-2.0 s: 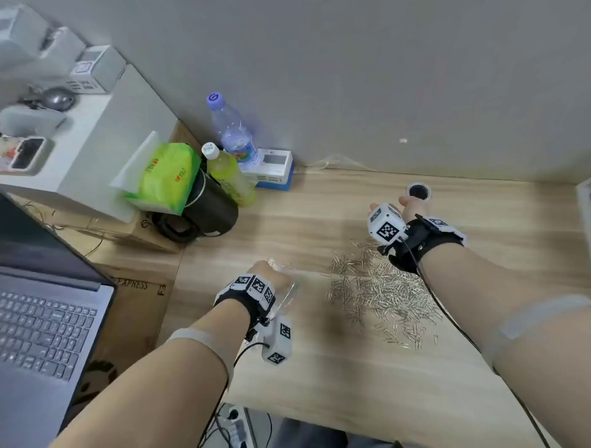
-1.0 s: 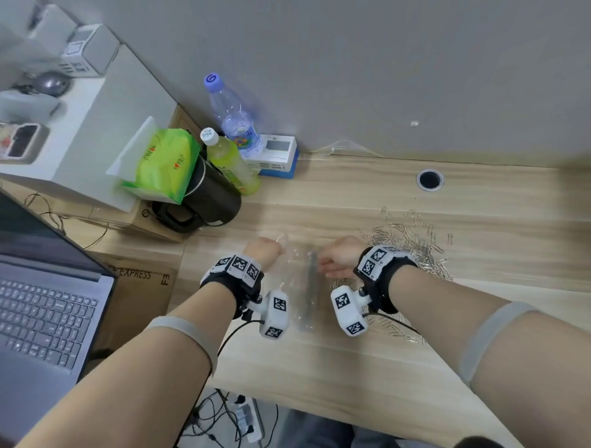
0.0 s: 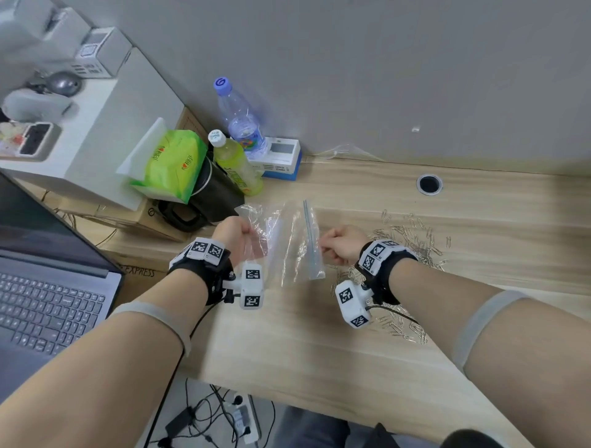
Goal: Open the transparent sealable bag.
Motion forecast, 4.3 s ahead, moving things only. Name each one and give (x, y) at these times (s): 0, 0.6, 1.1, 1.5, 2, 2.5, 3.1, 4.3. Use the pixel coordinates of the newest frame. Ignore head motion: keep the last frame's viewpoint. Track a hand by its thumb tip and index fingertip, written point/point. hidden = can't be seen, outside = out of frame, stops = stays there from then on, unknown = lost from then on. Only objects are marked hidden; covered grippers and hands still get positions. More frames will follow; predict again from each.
transparent sealable plastic bag: (284, 242) (289, 226) (285, 231) (294, 239) (299, 261) (305, 275) (303, 284) (293, 294)
left hand: (250, 233)/(254, 233) (260, 230)/(255, 225) (255, 224)/(259, 226) (251, 228)/(249, 231) (299, 238)/(294, 244) (312, 244)/(308, 249) (301, 257)/(300, 260) (263, 265)/(259, 264)
right hand: (321, 243)/(322, 246) (326, 236)/(333, 234) (310, 228)/(312, 221) (317, 231)/(320, 238) (316, 241)/(316, 248) (304, 254)/(312, 255) (303, 257)/(315, 257) (327, 262)/(328, 253)

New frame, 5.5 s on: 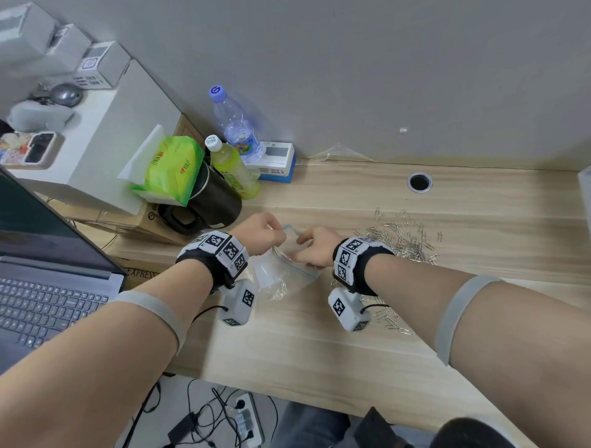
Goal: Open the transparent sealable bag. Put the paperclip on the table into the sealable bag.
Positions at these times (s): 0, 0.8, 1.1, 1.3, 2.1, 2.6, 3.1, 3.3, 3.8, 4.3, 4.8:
transparent sealable plastic bag: (282, 271) (283, 280) (282, 276) (287, 264) (292, 257) (300, 263) (306, 276) stops
pile of silver paperclips: (399, 246) (399, 246) (399, 246) (399, 246) (399, 246) (399, 246) (369, 270) (365, 266) (356, 264) (351, 261) (357, 262)
left hand: (283, 241)/(281, 235) (292, 231)/(276, 239) (298, 251)/(286, 230) (296, 282)/(282, 219) (294, 277)/(285, 208) (309, 278)/(309, 229) (312, 291)/(314, 244) (311, 292)/(314, 244) (308, 295)/(312, 247) (312, 293)/(313, 246) (315, 293)/(316, 247)
right hand: (282, 257)/(297, 242) (279, 263)/(295, 240) (285, 261)/(299, 239) (290, 247)/(305, 231) (292, 243)/(305, 230) (350, 239)/(362, 232) (364, 288)/(376, 248) (360, 279)/(373, 248) (355, 278)/(355, 247) (346, 282)/(348, 250) (369, 269)/(357, 262)

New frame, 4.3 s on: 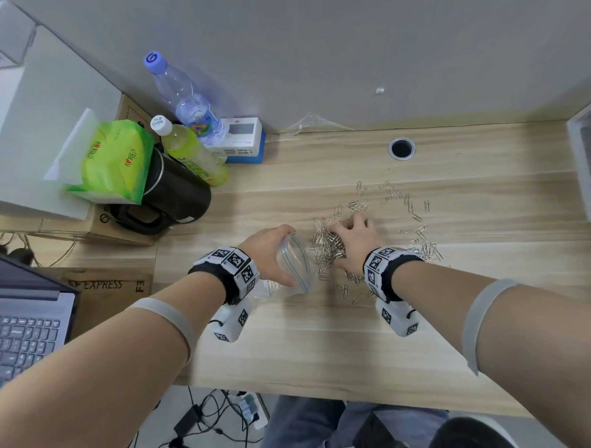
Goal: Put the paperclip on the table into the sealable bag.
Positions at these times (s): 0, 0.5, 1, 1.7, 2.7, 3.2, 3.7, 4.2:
transparent sealable plastic bag: (287, 271) (289, 270) (297, 263) (289, 280) (281, 278) (288, 276) (292, 281) (298, 283)
pile of silver paperclips: (333, 249) (339, 250) (366, 283) (366, 283) (366, 283) (364, 251) (367, 260) (368, 264)
left hand: (296, 284)/(293, 231) (299, 284)/(296, 232) (302, 276)/(302, 226) (295, 288)/(296, 251) (287, 284)/(285, 250) (294, 283)/(292, 249) (297, 288)/(296, 254) (303, 291)/(303, 255)
right hand: (333, 266)/(331, 231) (355, 249)/(342, 243) (316, 251)/(312, 244) (287, 269)/(279, 264) (339, 226)/(350, 226) (355, 226)/(374, 229) (381, 225)/(390, 206) (399, 220)/(416, 204)

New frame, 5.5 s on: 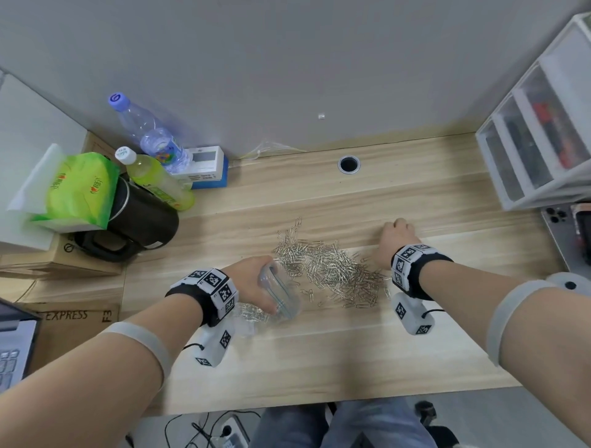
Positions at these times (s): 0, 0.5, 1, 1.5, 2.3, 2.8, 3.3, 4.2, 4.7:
transparent sealable plastic bag: (272, 301) (274, 299) (275, 302) (275, 306) (272, 314) (272, 313) (275, 313) (272, 310) (277, 307)
pile of silver paperclips: (330, 270) (330, 270) (333, 270) (331, 271) (312, 267) (306, 267) stops
left hand: (276, 309)/(277, 275) (279, 307)/(282, 273) (281, 310)/(284, 276) (281, 313)/(283, 279) (275, 323)/(280, 282) (278, 321)/(280, 281) (281, 322)/(282, 280) (284, 322)/(284, 276) (283, 313)/(284, 277)
right hand: (373, 253)/(389, 230) (388, 250)/(393, 242) (372, 263)/(372, 263) (381, 297)/(373, 268) (338, 304)/(327, 254) (326, 297)/(320, 256) (333, 274)/(329, 267) (278, 312)/(273, 307) (340, 274)/(339, 245)

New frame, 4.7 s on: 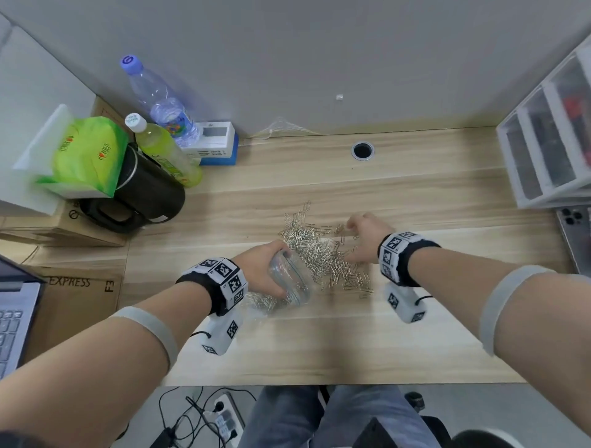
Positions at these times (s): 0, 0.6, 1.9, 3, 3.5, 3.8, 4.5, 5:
transparent sealable plastic bag: (282, 288) (282, 289) (267, 289) (268, 286) (270, 288) (263, 291) (248, 288) (251, 282)
pile of silver paperclips: (325, 253) (322, 253) (296, 241) (302, 241) (303, 225) (303, 225) (285, 248) (309, 260)
left hand: (288, 295)/(290, 259) (286, 293)/(289, 261) (274, 293)/(275, 260) (275, 289)/(278, 256) (277, 291)/(279, 253) (274, 295)/(275, 258) (252, 292)/(253, 263) (256, 285)/(259, 258)
right hand: (346, 260)/(348, 231) (350, 279)/(348, 252) (312, 285)/(299, 242) (315, 250)/(307, 250) (281, 266)/(275, 265) (272, 282)/(268, 283) (278, 265)/(279, 229) (300, 247)/(301, 251)

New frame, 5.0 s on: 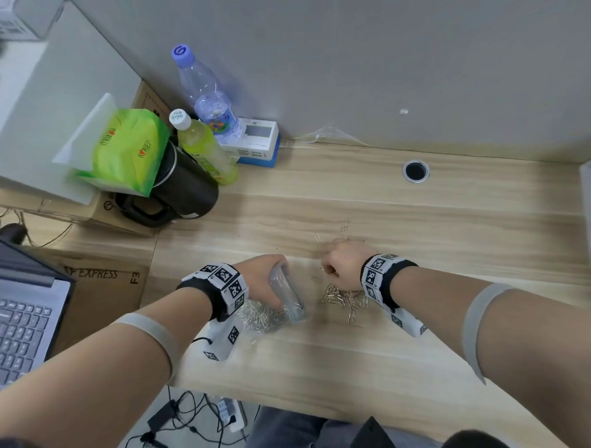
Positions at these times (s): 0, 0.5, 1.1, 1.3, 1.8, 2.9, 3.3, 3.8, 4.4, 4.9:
transparent sealable plastic bag: (277, 303) (281, 301) (282, 303) (281, 304) (288, 309) (288, 315) stops
pile of silver paperclips: (344, 294) (344, 296) (349, 288) (348, 290) (346, 285) (334, 290) (332, 287) (328, 280) (350, 291) (359, 274)
left hand: (283, 308)/(288, 276) (287, 306)/(291, 274) (285, 308)/(290, 275) (285, 309)/(290, 277) (291, 315)/(298, 282) (295, 323)/(300, 289) (295, 322)/(300, 287) (294, 320)/(300, 286) (299, 325)/(304, 286) (298, 326)/(306, 284)
right hand: (333, 271)/(333, 276) (315, 281)/(316, 272) (339, 250)/(338, 234) (341, 266)/(344, 256) (359, 315)/(349, 256) (330, 320)/(326, 268) (325, 314)/(322, 272) (340, 284)/(330, 274) (344, 278)/(333, 273) (302, 308)/(294, 306)

